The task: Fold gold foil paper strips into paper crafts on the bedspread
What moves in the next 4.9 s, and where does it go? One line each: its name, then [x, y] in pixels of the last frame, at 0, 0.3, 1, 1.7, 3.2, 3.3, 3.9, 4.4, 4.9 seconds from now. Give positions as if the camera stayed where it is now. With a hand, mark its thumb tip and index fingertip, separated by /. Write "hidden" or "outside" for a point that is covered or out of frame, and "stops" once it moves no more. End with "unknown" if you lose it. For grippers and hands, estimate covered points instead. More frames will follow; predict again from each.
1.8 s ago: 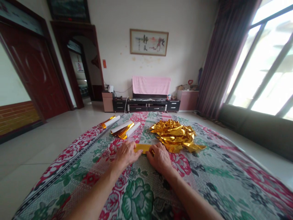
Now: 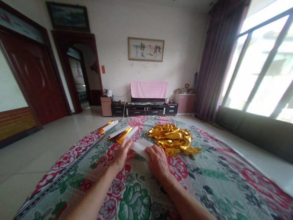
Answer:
gold foil paper sheet with white backing: [142, 149] [143, 147] [136, 150] [141, 152] [141, 155] [141, 155] [141, 158] stops
left hand: [131, 140]/[132, 139] [136, 143]/[136, 141] [134, 143]/[133, 141] [141, 146]/[141, 144] [143, 149]/[144, 149] [143, 149]/[143, 150] [141, 147]/[141, 150] [141, 149]/[141, 149] [144, 149]/[145, 144]
right hand: [150, 156]/[145, 151] [149, 155]/[145, 151] [146, 165]/[138, 151] [148, 146]/[149, 141] [148, 148]/[144, 148] [147, 149]/[145, 148] [146, 151]/[146, 147] [149, 152]/[146, 149] [146, 158]/[144, 158]

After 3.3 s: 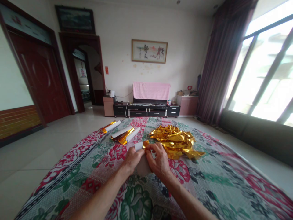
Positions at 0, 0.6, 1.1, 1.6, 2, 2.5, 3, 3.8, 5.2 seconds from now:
gold foil paper sheet with white backing: [143, 156] [142, 160] [142, 161] stops
left hand: [145, 151]/[145, 151] [143, 148]/[143, 151] [143, 150]/[143, 150] [145, 150]/[147, 145] [142, 148]/[145, 140] [144, 154]/[148, 154] [144, 155]/[147, 153] [140, 152]/[142, 146] [143, 152]/[147, 154]
right hand: [150, 150]/[147, 149] [148, 153]/[148, 148] [151, 154]/[148, 150] [148, 159]/[145, 159] [146, 160]/[144, 161] [147, 162]/[144, 164] [146, 167]/[142, 169] [144, 167]/[145, 161] [150, 183]/[146, 180]

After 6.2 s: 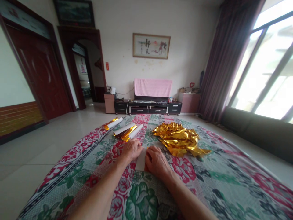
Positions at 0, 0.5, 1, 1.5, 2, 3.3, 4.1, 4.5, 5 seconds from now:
left hand: [141, 146]/[140, 146] [142, 147]/[143, 146] [142, 148]/[145, 146] [143, 149]/[147, 150] [143, 149]/[147, 151] [144, 151]/[148, 155] [145, 151]/[147, 155] stops

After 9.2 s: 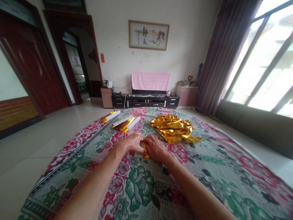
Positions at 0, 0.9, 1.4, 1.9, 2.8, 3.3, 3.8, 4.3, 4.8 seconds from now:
right hand: [146, 145]/[143, 141] [147, 146]/[146, 143] [147, 137]/[146, 139] [146, 138]/[143, 135] [147, 140]/[144, 143] [144, 139]/[144, 143] stops

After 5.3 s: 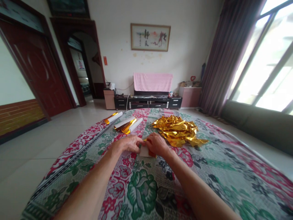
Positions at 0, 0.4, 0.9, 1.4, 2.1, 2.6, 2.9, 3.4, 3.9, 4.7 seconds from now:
gold foil paper sheet with white backing: [146, 150] [145, 150] [146, 147] [147, 145] stops
left hand: [138, 152]/[144, 147] [138, 152]/[143, 149] [138, 151]/[145, 147] [139, 151]/[144, 150] [141, 154]/[147, 155] [145, 152]/[146, 153] stops
right hand: [147, 141]/[148, 144] [147, 144]/[146, 146] [147, 154]/[146, 153] [148, 152]/[147, 153] [151, 152]/[149, 153] [152, 154]/[151, 155] [152, 155]/[151, 155] [152, 155]/[151, 155] [152, 155]/[150, 152] [151, 155]/[149, 155]

